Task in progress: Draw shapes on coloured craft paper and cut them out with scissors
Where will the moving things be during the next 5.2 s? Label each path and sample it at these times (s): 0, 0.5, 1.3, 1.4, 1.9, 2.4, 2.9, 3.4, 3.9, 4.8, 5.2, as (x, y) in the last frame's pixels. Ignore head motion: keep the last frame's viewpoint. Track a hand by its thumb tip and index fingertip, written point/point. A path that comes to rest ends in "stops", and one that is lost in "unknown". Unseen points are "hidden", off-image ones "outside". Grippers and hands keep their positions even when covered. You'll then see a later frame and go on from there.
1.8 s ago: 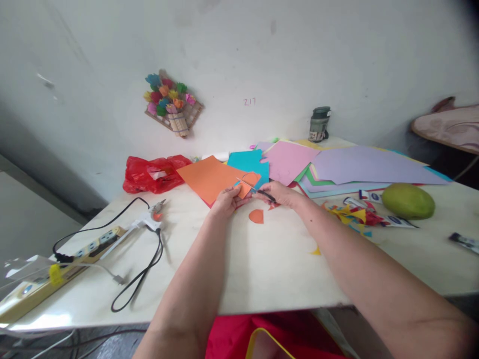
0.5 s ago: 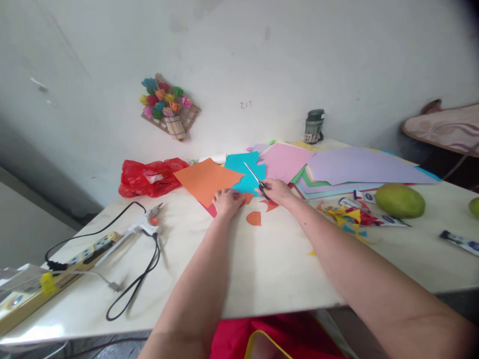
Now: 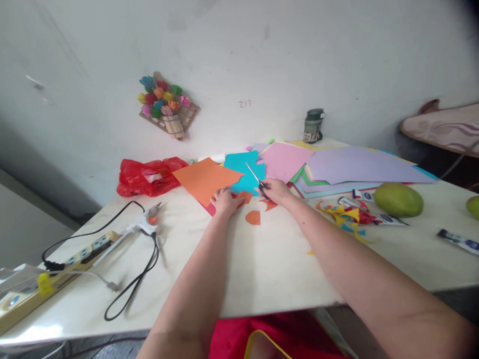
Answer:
black-handled scissors: (260, 182) (265, 179) (273, 173) (272, 174) (262, 176) (270, 168) (248, 188) (242, 187) (242, 187) (246, 192) (245, 193)
orange paper cutout: (244, 198) (247, 197) (252, 222) stops
notched orange paper scrap: (269, 204) (269, 204) (269, 204) (269, 204) (269, 204) (269, 204) (269, 204) (269, 204) (269, 204) (269, 204) (290, 207)
left hand: (245, 198)/(238, 198) (247, 192)/(241, 194) (256, 201)/(254, 198) (253, 198)/(252, 197) (253, 189)/(252, 191) (264, 196)/(261, 195) (252, 180)/(253, 190) (239, 181)/(243, 185) (238, 180)/(243, 183) (246, 185)/(251, 186) (246, 185)/(249, 186)

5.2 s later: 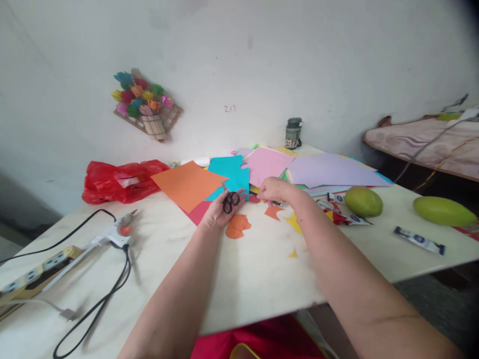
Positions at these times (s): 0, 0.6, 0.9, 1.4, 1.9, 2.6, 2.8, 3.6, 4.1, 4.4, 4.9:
black-handled scissors: (229, 198) (227, 197) (227, 195) (212, 191) (200, 194) (222, 190) (222, 191) (250, 183) (247, 179) (240, 175) (255, 142)
blue paper sheet: (231, 172) (231, 172) (231, 172) (231, 172) (231, 172) (231, 172) (231, 172) (231, 172) (231, 172) (223, 175) (239, 163)
notched orange paper scrap: (272, 211) (287, 213) (287, 213) (287, 213) (287, 213) (287, 213) (287, 213) hidden hidden hidden hidden
left hand: (229, 190)/(233, 191) (227, 189)/(231, 189) (225, 189)/(230, 189) (208, 186)/(217, 185) (194, 190)/(201, 188) (223, 183)/(226, 193) (226, 184)/(227, 193) (203, 202)/(199, 201) (203, 200)/(202, 203) (208, 199)/(204, 201) (206, 199)/(201, 197)
right hand: (261, 201)/(264, 205) (265, 196)/(268, 203) (269, 183)/(266, 184) (258, 186)/(256, 186) (246, 191)/(245, 188) (229, 196)/(229, 189) (226, 199)/(226, 190) (245, 184)/(252, 183) (241, 185)/(248, 179) (236, 183)/(241, 174) (253, 152)/(255, 145)

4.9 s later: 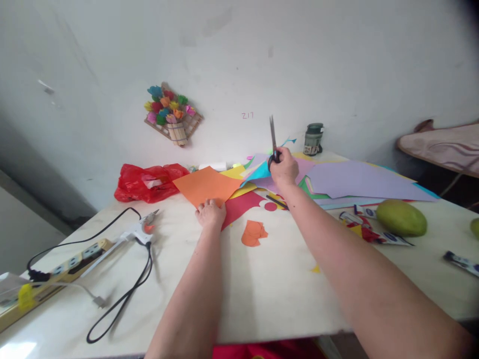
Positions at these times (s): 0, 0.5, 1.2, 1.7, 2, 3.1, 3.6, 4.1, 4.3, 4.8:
black-handled scissors: (274, 149) (264, 148) (252, 174) (254, 186) (260, 194) (249, 202) (248, 200) stops
blue paper sheet: (260, 171) (231, 173) (224, 183) (214, 183) (216, 183) (214, 179) (218, 179) stops
left hand: (223, 203)/(218, 201) (199, 186)/(229, 180) (206, 197)/(219, 189) (220, 195)/(219, 192) (220, 195)/(218, 191) (216, 189)/(218, 184) (223, 190)/(224, 188) (224, 185)/(229, 190) (225, 185)/(227, 189) (221, 186)/(226, 181)
right hand: (271, 158)/(274, 151) (256, 156)/(258, 149) (248, 183)/(247, 178) (245, 188)/(250, 189) (252, 191)/(256, 199) (245, 199)/(246, 208) (241, 198)/(241, 203) (242, 193)/(244, 203) (243, 192)/(247, 203) (240, 198)/(249, 204)

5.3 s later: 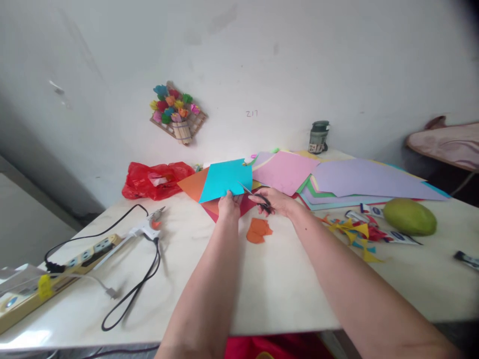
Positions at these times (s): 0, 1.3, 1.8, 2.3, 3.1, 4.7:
blue paper sheet: (228, 177) (235, 179) (236, 179) (239, 180) (249, 180) (252, 181)
left hand: (229, 190)/(231, 187) (234, 193)/(234, 188) (236, 191)/(237, 189) (240, 193)/(238, 192) (244, 196)/(242, 196) (234, 189)/(234, 189)
right hand: (249, 196)/(254, 201) (252, 197)/(260, 204) (253, 201)/(262, 203) (256, 202)/(262, 205) stops

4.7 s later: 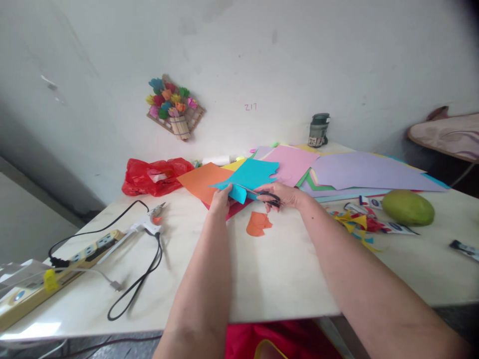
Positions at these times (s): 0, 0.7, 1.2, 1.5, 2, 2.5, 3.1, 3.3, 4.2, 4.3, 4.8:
black-handled scissors: (260, 194) (260, 194) (263, 188) (268, 185) (266, 186) (267, 188) (264, 191) stops
blue paper sheet: (251, 176) (256, 177) (258, 172) (262, 169) (262, 169) (262, 169) (256, 174) (256, 176) stops
small blue paper piece: (252, 196) (252, 196) (249, 195) (252, 188) (255, 183) (257, 183) (255, 204) stops
left hand: (233, 184)/(233, 184) (231, 184)/(235, 185) (223, 174)/(239, 183) (235, 180)/(240, 182) (255, 190)/(250, 182) (256, 185)/(253, 186) (218, 176)/(230, 185) (229, 183)/(231, 185) (237, 187)/(237, 190) stops
right hand: (258, 195)/(257, 198) (258, 197)/(258, 201) (261, 189)/(257, 194) (268, 180)/(264, 188) (266, 181)/(267, 189) (265, 182)/(265, 191) (260, 191)/(260, 197) (259, 195)/(264, 200) (258, 192)/(260, 200) (258, 193)/(260, 200) (258, 195)/(265, 200)

